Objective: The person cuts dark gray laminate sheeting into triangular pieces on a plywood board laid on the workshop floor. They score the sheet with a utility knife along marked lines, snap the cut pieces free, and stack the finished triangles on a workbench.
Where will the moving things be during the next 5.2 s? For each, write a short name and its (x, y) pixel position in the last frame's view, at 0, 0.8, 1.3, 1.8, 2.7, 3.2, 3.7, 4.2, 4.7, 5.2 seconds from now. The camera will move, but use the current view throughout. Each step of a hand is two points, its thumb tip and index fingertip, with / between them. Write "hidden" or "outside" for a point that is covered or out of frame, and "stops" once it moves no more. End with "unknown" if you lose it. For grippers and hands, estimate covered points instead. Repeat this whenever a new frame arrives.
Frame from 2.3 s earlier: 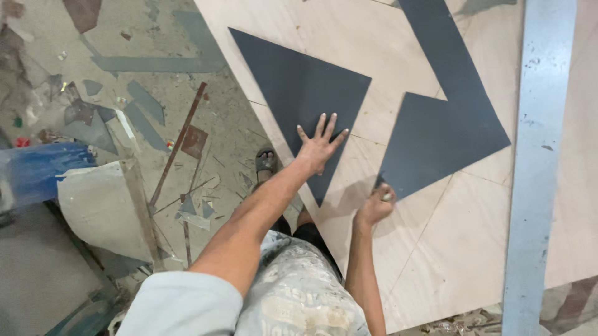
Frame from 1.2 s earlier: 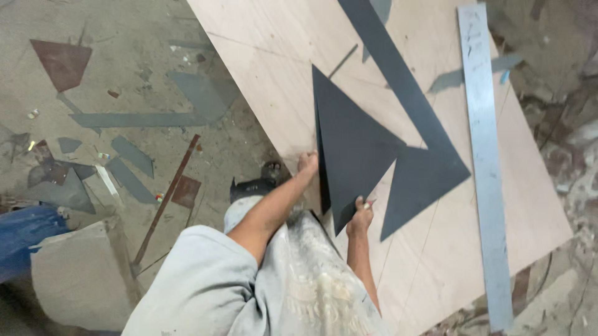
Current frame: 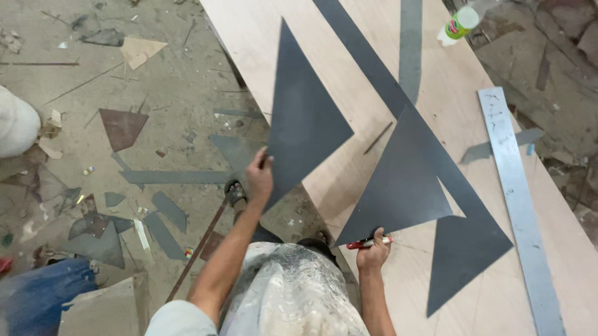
dark gray laminate triangle: (301, 121) (170, 11) outside outside outside outside stops
dark gray laminate triangle: (400, 187) (285, 2) outside outside stops
red and white pen-shaped tool: (368, 243) (274, 74) (263, 43) outside outside outside outside outside outside outside
left hand: (272, 155)/(267, 146) (131, 29)/(135, 29) outside outside outside outside outside outside outside outside
right hand: (382, 225)/(382, 222) (282, 55)/(285, 53) (270, 35)/(272, 41) outside outside outside outside outside outside outside

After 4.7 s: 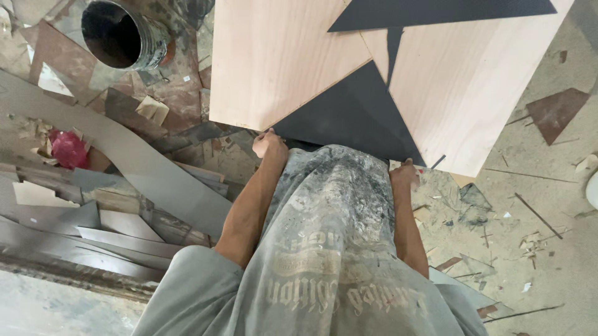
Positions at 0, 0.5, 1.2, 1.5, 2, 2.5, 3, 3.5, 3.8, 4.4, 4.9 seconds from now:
red and white pen-shaped tool: (417, 171) (413, 175) (421, 170) (425, 168) (425, 167) (419, 170) (411, 174) (408, 178) (409, 177) (420, 173) (432, 168)
right hand: (392, 174)/(402, 163) (391, 172)/(402, 166) (395, 165)/(406, 162) (404, 182)/(412, 167) (401, 155)/(404, 153) (403, 167)/(407, 168) (403, 165)/(403, 169) (401, 164)/(402, 170) (405, 161)/(406, 165) (415, 157)/(409, 159) (426, 156)/(426, 158)

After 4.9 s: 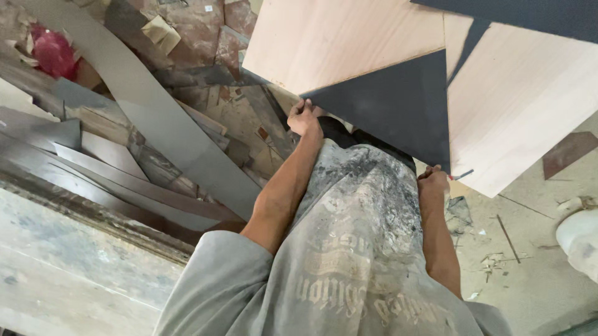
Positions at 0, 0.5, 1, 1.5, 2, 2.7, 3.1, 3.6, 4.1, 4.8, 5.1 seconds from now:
dark gray laminate triangle: (398, 106) (395, 107) (394, 109) (392, 110) (387, 108) (389, 106) (387, 107) (385, 110) (384, 109) (393, 108) (395, 104)
red and white pen-shaped tool: (447, 177) (440, 176) (402, 110) (406, 87) (422, 113) (429, 168) (426, 173) (420, 175) (416, 175) hidden hidden
left hand: (307, 100)/(304, 99) (304, 97)/(301, 98) (300, 98)/(295, 100) (296, 100)/(292, 99) (295, 98)/(294, 100) (296, 92)/(292, 97) (294, 94)/(289, 99) (289, 95)/(288, 99) (285, 94)/(285, 97) (301, 99)/(297, 101) (305, 97)/(301, 99)
right hand: (445, 164)/(444, 166) (436, 161)/(438, 165) (403, 108)/(408, 94) (401, 87)/(406, 67) (417, 110)/(425, 106) (422, 156)/(422, 161) (421, 158)/(422, 164) (415, 162)/(418, 166) (415, 161)/(415, 167) (427, 156)/(426, 164) (430, 154)/(428, 160)

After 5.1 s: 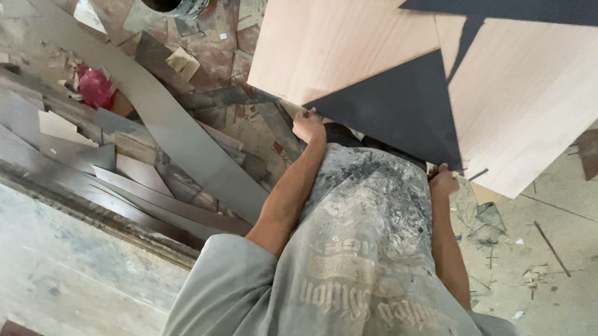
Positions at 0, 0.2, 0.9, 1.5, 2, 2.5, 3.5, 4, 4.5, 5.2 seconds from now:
dark gray laminate triangle: (402, 109) (400, 108) (398, 111) (397, 115) (396, 98) (396, 98) (396, 98) (396, 98) (396, 98) (403, 103)
red and white pen-shaped tool: hidden hidden (416, 133) (401, 109) (401, 103) (433, 112) hidden hidden hidden (464, 165)
left hand: (313, 109)/(310, 111) (312, 108)/(309, 109) (306, 106)/(298, 109) (301, 108)/(293, 110) (353, 122)/(367, 88) (348, 124)/(373, 83) (371, 110)/(399, 66) (364, 106)/(370, 102) (365, 112)/(372, 100) (360, 123)/(363, 109)
right hand: (445, 157)/(444, 163) (442, 156)/(441, 162) (417, 132)/(426, 115) (383, 105)/(394, 75) (382, 100)/(394, 70) (423, 106)/(428, 90) unknown

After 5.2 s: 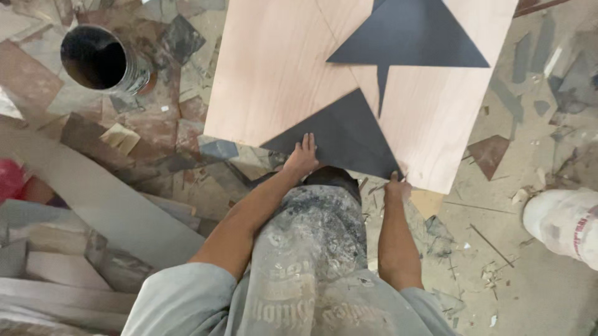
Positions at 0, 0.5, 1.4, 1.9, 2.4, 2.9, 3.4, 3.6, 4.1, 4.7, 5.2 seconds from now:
dark gray laminate triangle: (342, 138) (338, 131) (335, 134) (337, 133) (338, 133) (334, 129) (294, 167) (272, 241) (334, 301) outside outside
red and white pen-shaped tool: (403, 180) (397, 160) (389, 151) (376, 114) (378, 117) (388, 143) (360, 156) (328, 197) (320, 247) outside (268, 283)
left hand: (310, 162)/(309, 150) (306, 155)/(304, 149) (325, 158)/(316, 123) (329, 157)/(319, 118) (318, 138)/(294, 116) (336, 142)/(319, 155) (302, 192)/(298, 182) (301, 270)/(289, 256) outside outside outside
right hand: (395, 167)/(401, 177) (388, 163)/(400, 159) (387, 163)/(370, 137) (367, 128)/(355, 98) (368, 125)/(378, 108) (371, 147)/(377, 146) (350, 170)/(337, 156) (327, 213)/(312, 207) (328, 257)/(323, 251) outside (242, 297)/(246, 291)

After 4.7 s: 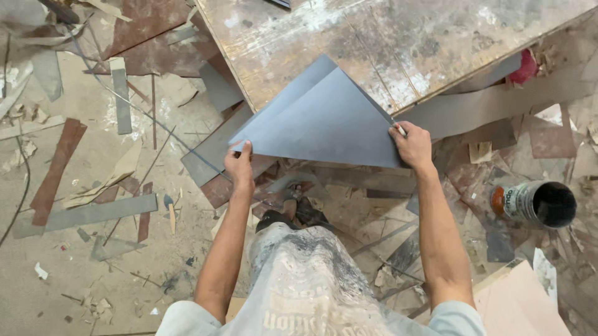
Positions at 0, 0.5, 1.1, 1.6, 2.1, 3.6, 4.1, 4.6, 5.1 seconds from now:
dark gray laminate triangle: (325, 127) (327, 121) (312, 120) (311, 134) (297, 167) (340, 85) (298, 116) (296, 99) (299, 96)
red and white pen-shaped tool: (402, 131) (387, 205) (364, 151) (367, 165) (369, 178) hidden hidden hidden outside
stack of gray laminate triangles: (304, 86) (304, 86) (306, 120) (311, 134) (295, 164) (342, 81) (317, 99) (313, 89) (321, 89)
left hand: (247, 139)/(244, 137) (257, 164)/(242, 123) (237, 163)/(229, 126) (235, 141)/(226, 124) (246, 164)/(239, 167) (280, 103)/(276, 92) (264, 108)/(256, 107) (261, 96)/(243, 77) (269, 134)/(252, 119)
right hand: (391, 129)/(396, 124) (396, 180)/(394, 184) (358, 144)/(360, 150) (382, 148)/(382, 148) (357, 176)/(364, 178) (382, 94)/(382, 89) (419, 131)/(418, 127) (355, 293)/(350, 293) outside

